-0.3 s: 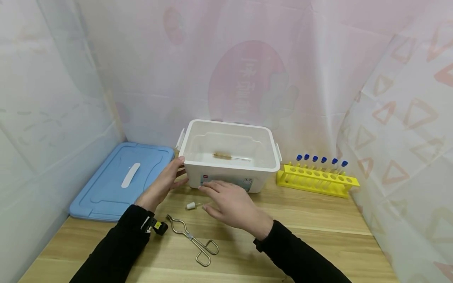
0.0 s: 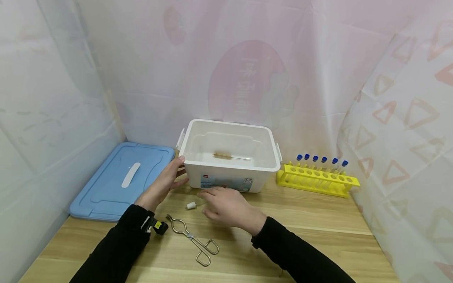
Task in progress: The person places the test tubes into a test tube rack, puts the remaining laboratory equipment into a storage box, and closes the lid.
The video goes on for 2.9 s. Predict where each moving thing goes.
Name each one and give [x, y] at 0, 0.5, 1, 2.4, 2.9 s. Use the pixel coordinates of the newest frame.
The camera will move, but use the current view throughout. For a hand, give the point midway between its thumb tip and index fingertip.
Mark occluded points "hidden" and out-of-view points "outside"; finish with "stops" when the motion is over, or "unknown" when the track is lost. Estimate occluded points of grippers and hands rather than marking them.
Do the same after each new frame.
bent glass tube with white stopper: [196, 204] [195, 205] [195, 205] [195, 194] [202, 175]
right hand: [195, 202] [195, 207] [198, 206] [200, 192] [208, 178]

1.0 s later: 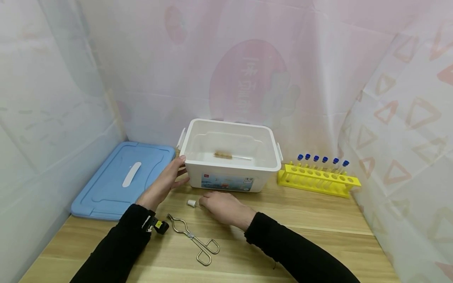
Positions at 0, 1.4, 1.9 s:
bent glass tube with white stopper: [195, 204] [196, 193] [203, 175]
right hand: [199, 206] [201, 192] [208, 178]

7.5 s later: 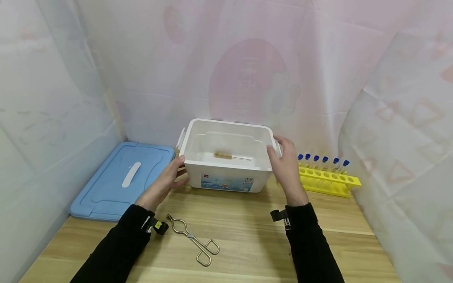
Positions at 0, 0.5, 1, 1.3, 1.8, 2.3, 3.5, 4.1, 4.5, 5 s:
metal crucible tongs: [193, 239] [193, 239] [193, 239] [193, 239] [193, 239] [193, 239] [195, 239] [197, 238] [199, 236] [201, 231]
left hand: [181, 155] [180, 156] [177, 154] [170, 148] [182, 158] [199, 205] [185, 236] [185, 233] [188, 232] [193, 226]
right hand: [265, 141] [273, 146] [275, 152] stops

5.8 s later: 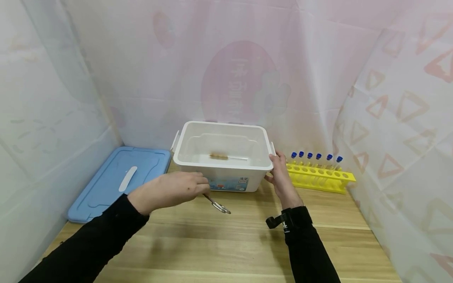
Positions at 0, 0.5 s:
metal crucible tongs: [209, 200] [214, 179]
left hand: [198, 196] [202, 175]

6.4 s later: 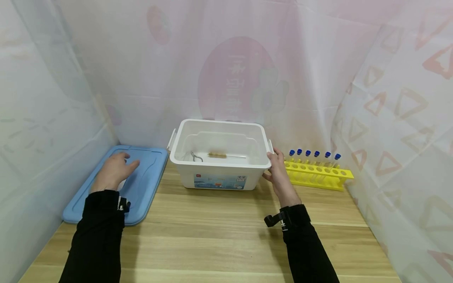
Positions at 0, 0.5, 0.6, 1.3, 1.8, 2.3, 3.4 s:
blue box lid with white handle: [118, 184] [118, 184] [118, 184] [118, 184] [120, 177] [121, 165] [126, 134]
left hand: [127, 159] [121, 173] [121, 175] [119, 177] [119, 169] [118, 158] [119, 132]

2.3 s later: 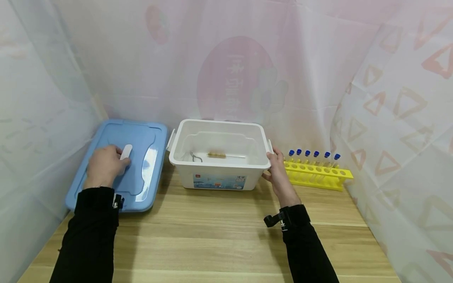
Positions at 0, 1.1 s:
blue box lid with white handle: [120, 165] [125, 135]
left hand: [117, 158] [118, 132]

